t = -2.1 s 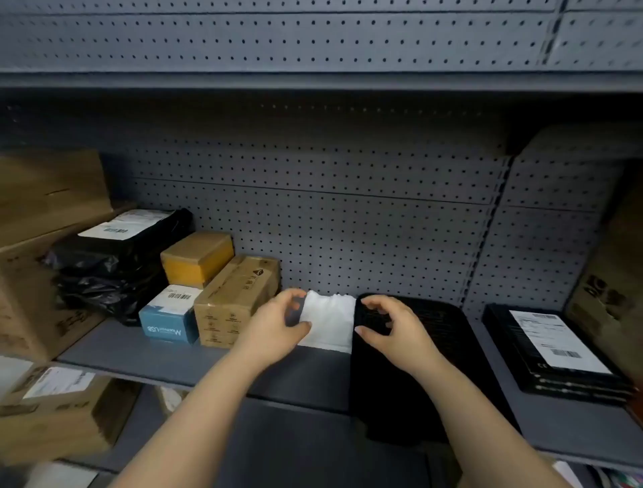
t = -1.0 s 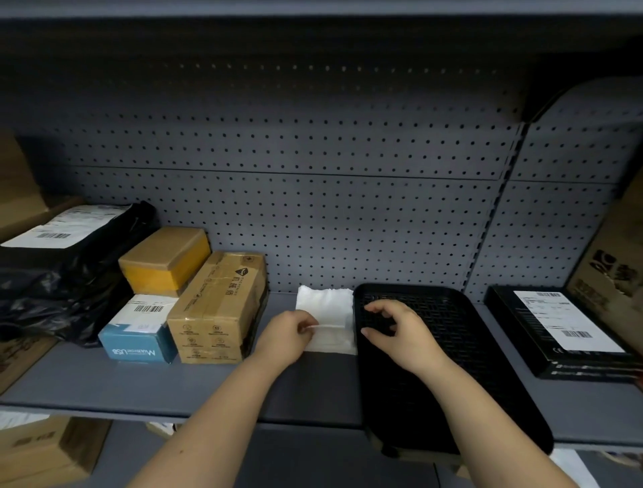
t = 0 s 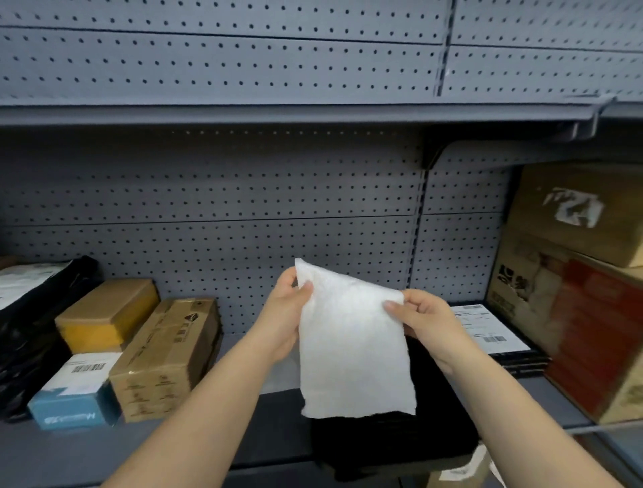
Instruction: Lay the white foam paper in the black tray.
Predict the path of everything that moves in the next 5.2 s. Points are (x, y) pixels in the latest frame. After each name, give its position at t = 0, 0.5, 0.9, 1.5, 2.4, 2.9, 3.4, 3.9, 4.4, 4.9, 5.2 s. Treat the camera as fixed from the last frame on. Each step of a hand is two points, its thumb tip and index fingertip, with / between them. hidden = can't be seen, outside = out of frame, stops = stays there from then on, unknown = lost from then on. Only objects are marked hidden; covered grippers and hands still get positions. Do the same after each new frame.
white foam paper sheet: (354, 347) (381, 346) (384, 336) (371, 330) (372, 327) (359, 321) (369, 307) (376, 321) (398, 385) (383, 387) (378, 383)
left hand: (311, 284)/(316, 273) (323, 307)/(290, 286) (355, 287)/(360, 269) (353, 287)/(352, 289) (348, 307)/(344, 291) (343, 277)/(347, 279) (332, 272)/(340, 275) (341, 295)/(347, 295) (371, 420)/(370, 412) (372, 413)/(349, 372) (361, 408)/(338, 364)
right hand: (385, 306)/(384, 308) (393, 303)/(398, 300) (370, 298)/(367, 292) (384, 306)/(388, 297) (383, 291)/(385, 290) (367, 300)/(358, 276) (391, 294)/(400, 286) (407, 307)/(418, 300) (460, 438)/(452, 420) (420, 410)/(405, 361) (417, 411)/(408, 362)

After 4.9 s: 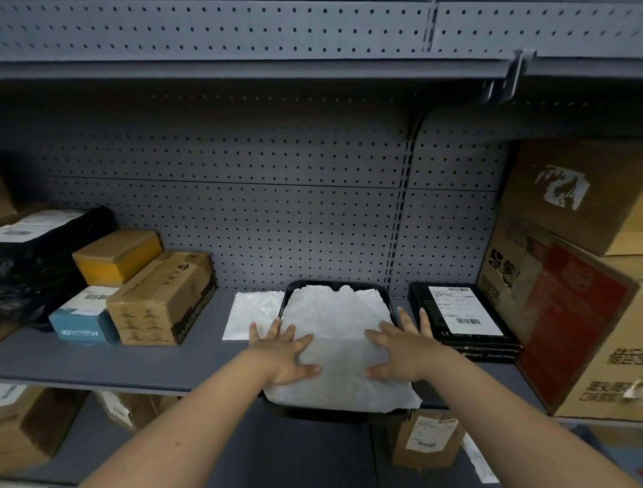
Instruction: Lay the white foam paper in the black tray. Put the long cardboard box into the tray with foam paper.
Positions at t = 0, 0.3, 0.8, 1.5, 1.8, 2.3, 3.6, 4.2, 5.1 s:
long brown cardboard box: (162, 297) (162, 297) (162, 297) (162, 297) (162, 297) (180, 285) (247, 270) (350, 287) (337, 326)
left hand: (320, 367)/(312, 331) (312, 362)/(305, 323) (285, 325)/(281, 288) (135, 297)/(141, 266) (136, 289)/(143, 275) (146, 292)/(152, 273) (176, 307)/(162, 269) (321, 284)/(322, 265) (334, 319)/(336, 304)
right hand: (365, 371)/(366, 328) (363, 372)/(373, 330) (348, 331)/(346, 292) (163, 299)/(174, 263) (141, 293)/(164, 270) (140, 297)/(167, 267) (194, 315)/(231, 264) (320, 288)/(352, 254) (336, 326)/(346, 303)

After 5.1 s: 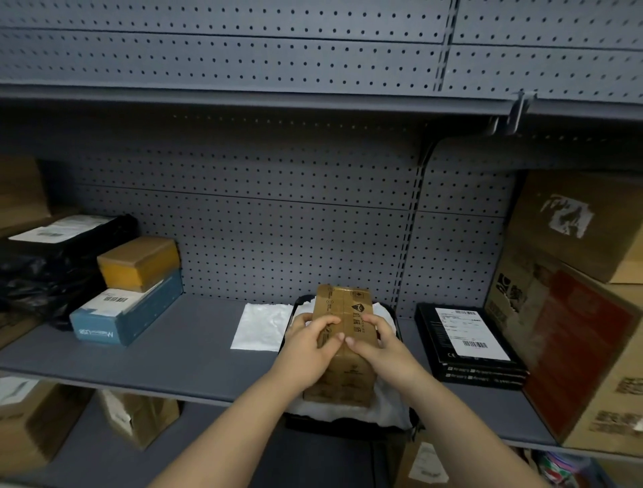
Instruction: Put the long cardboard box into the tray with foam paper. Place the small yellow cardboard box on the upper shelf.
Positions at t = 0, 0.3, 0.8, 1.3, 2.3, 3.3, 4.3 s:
small yellow cardboard box: (139, 263) (139, 263) (139, 263) (139, 263) (146, 259) (88, 247) outside
left hand: (342, 332)/(345, 318) (328, 315)/(330, 303) (181, 275)/(172, 249) (105, 278)/(100, 248) (121, 269)/(116, 246) (53, 283)/(34, 230) outside
right hand: (345, 339)/(355, 317) (349, 321)/(361, 303) (235, 270)/(254, 246) (123, 272)/(144, 261) (143, 265)/(154, 250) (75, 287)/(104, 244) outside

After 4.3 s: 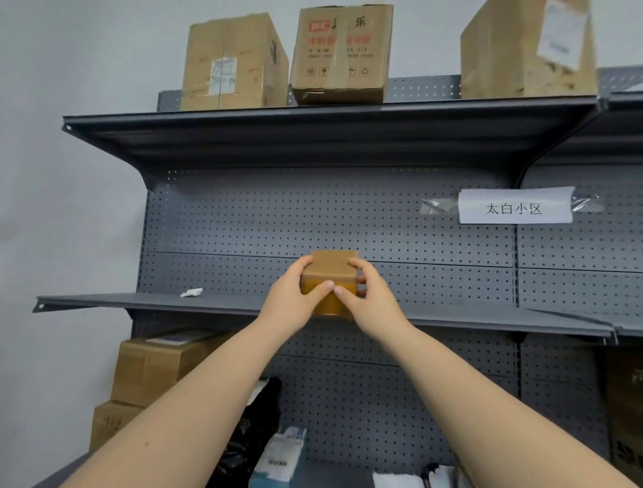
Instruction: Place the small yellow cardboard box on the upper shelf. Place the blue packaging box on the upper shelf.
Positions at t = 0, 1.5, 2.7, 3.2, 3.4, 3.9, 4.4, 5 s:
blue packaging box: (279, 459) (278, 466) (313, 447) (316, 429) (312, 392) (366, 246) (386, 291) (389, 288)
left hand: (331, 278)/(311, 251) (272, 481)/(272, 447) (304, 470)/(301, 442) (312, 446)/(311, 405) (309, 401)/(304, 358) (365, 225)/(359, 202) (382, 276)/(375, 260) (336, 324)/(327, 289)
right hand: (336, 282)/(350, 254) outside/(290, 448) (308, 485)/(317, 441) (323, 464)/(332, 393) (323, 426)/(335, 343) (378, 244)/(394, 200) (389, 288)/(398, 263) (358, 334)/(370, 297)

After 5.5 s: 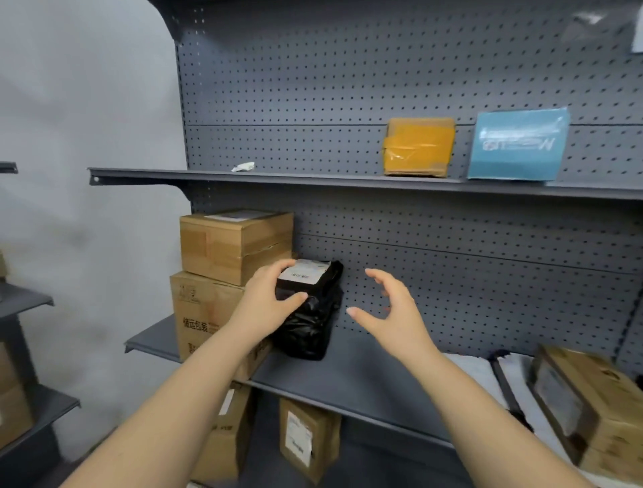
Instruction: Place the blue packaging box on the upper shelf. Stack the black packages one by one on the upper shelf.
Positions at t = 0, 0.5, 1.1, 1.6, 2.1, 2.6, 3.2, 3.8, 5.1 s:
black plastic package with label: (307, 282) (304, 282) (300, 280) (310, 285) (316, 277) (274, 267) (276, 39) (316, 137) (325, 149)
left hand: (306, 295)/(297, 261) (301, 307)/(293, 278) (297, 305)/(293, 275) (312, 310)/(298, 272) (314, 311)/(309, 273) (275, 313)/(264, 245) (275, 58)/outside (316, 141)/(314, 110) (301, 328)/(300, 298)
right hand: (349, 307)/(363, 269) (306, 318)/(320, 283) (306, 315)/(307, 280) (323, 315)/(319, 282) (329, 315)/(326, 273) (293, 313)/(286, 253) (283, 64)/outside (320, 143)/(324, 111) (299, 340)/(314, 305)

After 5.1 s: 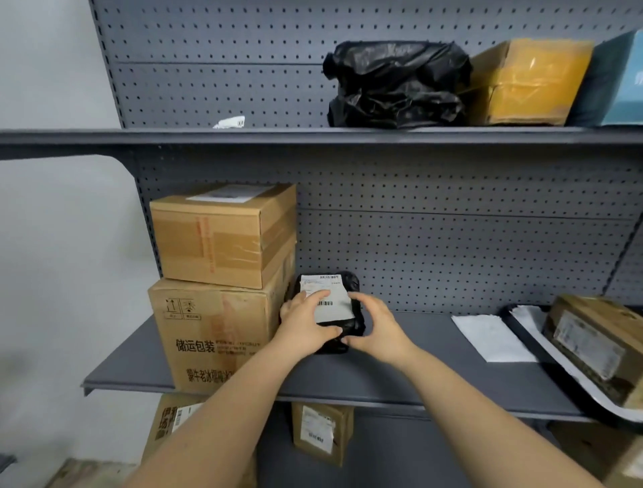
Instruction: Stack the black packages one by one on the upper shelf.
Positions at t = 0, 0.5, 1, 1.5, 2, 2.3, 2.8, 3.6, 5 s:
black plastic package with label: (329, 304) (330, 301) (357, 281) (398, 218) outside outside (400, 19) (399, 21) hidden
black plastic package with label: (332, 345) (332, 345) (332, 345) (332, 345) (332, 345) (332, 345) (332, 345) (332, 345) (332, 289)
left hand: (340, 327)/(327, 290) (343, 330)/(331, 302) (371, 311)/(351, 278) (455, 207)/(392, 173) outside outside outside (343, 335)/(326, 293) (350, 311)/(333, 285)
right hand: (341, 341)/(347, 295) (339, 338)/(334, 308) (365, 327)/(361, 282) (435, 252)/(444, 169) outside outside outside (343, 339)/(354, 293) (335, 323)/(339, 286)

